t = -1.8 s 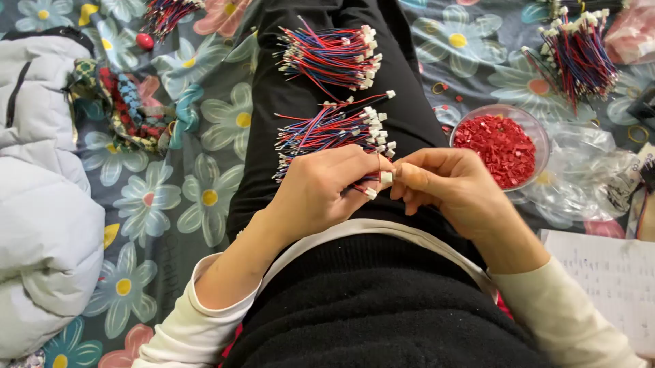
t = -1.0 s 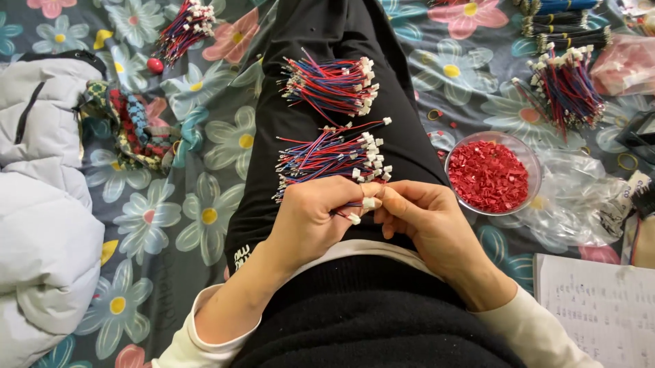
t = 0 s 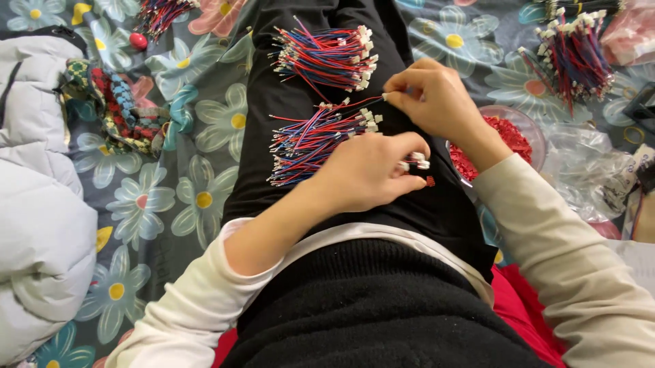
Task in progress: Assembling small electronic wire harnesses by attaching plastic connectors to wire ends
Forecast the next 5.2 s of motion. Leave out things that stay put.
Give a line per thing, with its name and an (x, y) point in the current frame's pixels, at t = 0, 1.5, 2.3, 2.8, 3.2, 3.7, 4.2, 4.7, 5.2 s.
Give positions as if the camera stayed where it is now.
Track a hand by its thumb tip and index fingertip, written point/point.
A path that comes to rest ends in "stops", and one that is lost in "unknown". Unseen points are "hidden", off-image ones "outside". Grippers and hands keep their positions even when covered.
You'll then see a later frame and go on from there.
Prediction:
bunch of wire harnesses with white and red connectors: (416, 162) (345, 188) (348, 200) (319, 162) (416, 173) (390, 159) (369, 146) (361, 134) (362, 173)
red and blue wire pair with white plug: (360, 102) (376, 178) (365, 195) hidden hidden hidden hidden hidden hidden
red and blue wire pair with white plug: hidden hidden hidden hidden (368, 115) (364, 106) (379, 109) (393, 130) (386, 156)
left hand: (422, 181)/(424, 160) (369, 186)/(374, 173) (360, 192)/(371, 181) (339, 163)/(354, 159) (400, 169)/(405, 168) (389, 166)/(398, 161) (397, 154)/(402, 136) (387, 135)/(391, 126) (379, 168)/(393, 153)
right hand: (390, 97)/(387, 91) (390, 178)/(384, 162) (378, 182)/(359, 188) (367, 133)/(365, 113) (396, 112)/(400, 112) (395, 110)/(386, 97) (398, 103)/(391, 104) (404, 133)/(396, 124) (399, 155)/(387, 166)

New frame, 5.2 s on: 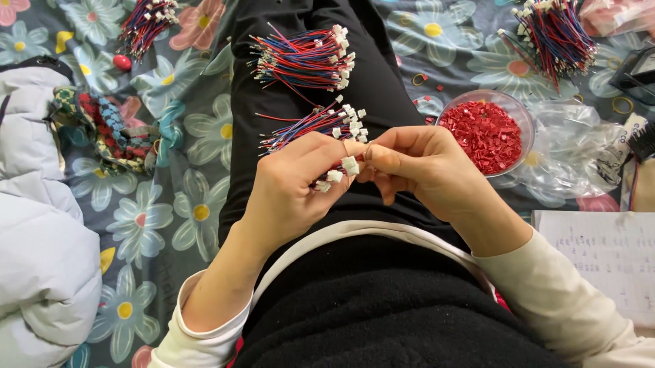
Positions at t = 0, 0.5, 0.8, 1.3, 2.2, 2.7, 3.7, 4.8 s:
bunch of wire harnesses with white and red connectors: (336, 175) (327, 181) (314, 171) (379, 153) (381, 159) (337, 153) (295, 147) (407, 155)
red and blue wire pair with white plug: hidden hidden hidden (338, 114) (388, 130) (365, 146) hidden hidden
left hand: (352, 167)/(364, 152) (345, 175)/(347, 172) (337, 174)/(344, 147) (384, 166)/(373, 155) (355, 136)/(390, 118) (360, 146)/(366, 136) (323, 150)/(328, 129) (405, 165)/(397, 154)
right hand: (373, 152)/(364, 164) (362, 162)/(366, 174) (345, 152)/(348, 177) (355, 104)/(355, 107) (396, 124)/(375, 122) (379, 148)/(370, 126) (371, 112)/(365, 111) (425, 90)/(413, 90)

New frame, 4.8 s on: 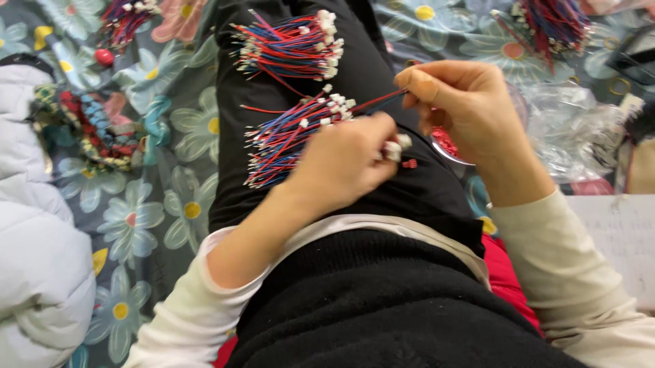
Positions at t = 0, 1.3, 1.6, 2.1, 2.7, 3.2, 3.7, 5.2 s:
bunch of wire harnesses with white and red connectors: (395, 147) (326, 156) (316, 157) (233, 122) (355, 154) (431, 164) (368, 116) (341, 149)
red and blue wire pair with white plug: (377, 101) (352, 144) (346, 150) hidden hidden hidden hidden hidden
red and blue wire pair with white plug: hidden hidden hidden hidden (304, 104) (341, 71) (396, 104) (366, 132)
left hand: (393, 158)/(384, 146) (339, 154)/(357, 137) (347, 154)/(349, 149) (270, 118)/(275, 107) (362, 175)/(358, 156) (419, 162)/(411, 159) (364, 129)/(400, 105) (354, 144)/(369, 124)
right hand: (410, 79)/(399, 78) (361, 142)/(351, 154) (359, 144)/(341, 149) (333, 104)/(323, 100) (312, 101)/(308, 105) (371, 52)/(356, 39) (398, 87)/(392, 99) (376, 131)/(363, 142)

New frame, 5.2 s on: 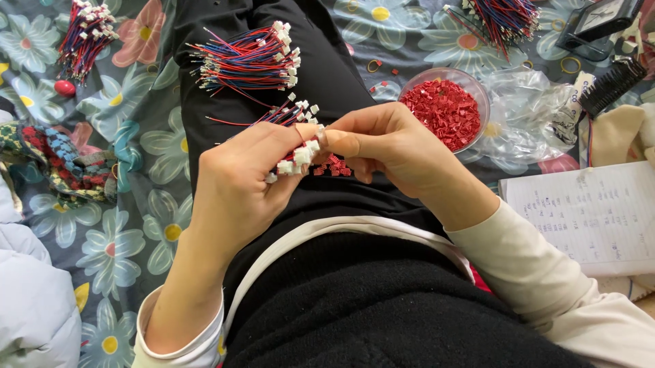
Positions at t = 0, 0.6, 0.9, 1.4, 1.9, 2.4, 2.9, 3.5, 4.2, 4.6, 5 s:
bunch of wire harnesses with white and red connectors: (294, 162) (290, 163) (293, 162) (292, 162) (272, 161) (190, 126) (379, 157) (284, 141) (247, 146) (247, 149) (270, 165)
red and blue wire pair with white plug: hidden hidden hidden hidden hidden hidden hidden (254, 100) (273, 121) (274, 128) (295, 151)
left hand: (307, 154)/(318, 134) (295, 151)/(315, 132) (292, 154)/(317, 134) (282, 149)/(315, 120) (285, 158)/(302, 133) (225, 118)/(245, 114) (364, 155)/(365, 151) (317, 141)/(310, 140) (268, 138)/(269, 127) (284, 138)/(276, 129) (293, 157)/(285, 142)
right hand: (328, 139)/(320, 150) (322, 143)/(313, 153) (324, 141)/(311, 145) (321, 132)/(324, 143) (310, 140)/(314, 150) (295, 91)/(284, 92) (286, 90)/(285, 99) (282, 95)/(278, 92) (280, 131)/(280, 145) (285, 131)/(281, 140) (307, 156)/(298, 125)

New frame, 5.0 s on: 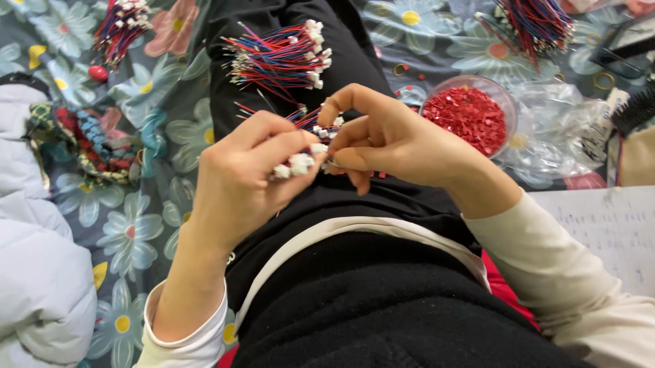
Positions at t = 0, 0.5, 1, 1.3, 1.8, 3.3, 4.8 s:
bunch of wire harnesses with white and red connectors: (298, 164) (298, 172) (298, 180) (293, 178) (289, 181) (216, 143) (234, 133)
red and blue wire pair with white plug: (322, 151) (320, 161) (320, 166) (317, 163) (312, 167) hidden hidden
left hand: (320, 158)/(314, 143) (315, 170)/(319, 150) (314, 172)/(315, 148) (308, 169)/(317, 148) (305, 171)/(310, 169) (240, 140)/(244, 140) (273, 130)/(265, 140)
right hand: (333, 157)/(326, 126) (329, 156)/(321, 167) (334, 149)/(324, 162) (329, 157)/(317, 161) (326, 160)/(317, 162) (311, 162)/(294, 135) (308, 92)/(300, 96)

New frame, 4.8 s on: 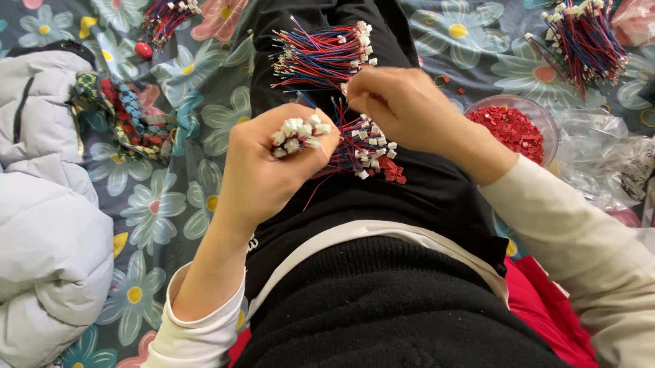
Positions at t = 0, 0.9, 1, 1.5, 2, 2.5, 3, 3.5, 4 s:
bunch of wire harnesses with white and red connectors: (298, 135) (359, 163) (358, 164) (361, 161) (360, 174) (356, 172) (314, 134) (340, 148) (419, 171)
red and blue wire pair with white plug: (341, 105) (381, 146) (379, 145) (387, 152) (382, 163) (377, 167) hidden hidden hidden
red and blue wire pair with white plug: hidden hidden hidden hidden hidden hidden hidden (390, 113) (424, 85)
left hand: (335, 136)/(327, 145) (383, 147)/(391, 126) (390, 147)/(392, 122) (380, 169)/(384, 136) (381, 168)/(389, 137) (359, 161)/(366, 167) (336, 134)/(341, 114) (346, 158)/(374, 142) (422, 172)/(400, 172)
right hand: (365, 100)/(356, 103) (396, 134)/(381, 142) (390, 128)/(383, 137) (394, 150)/(401, 124) (396, 149)/(382, 164) (389, 153)/(375, 158) (341, 167)/(348, 159) (388, 123)/(394, 111) (472, 88)/(456, 74)

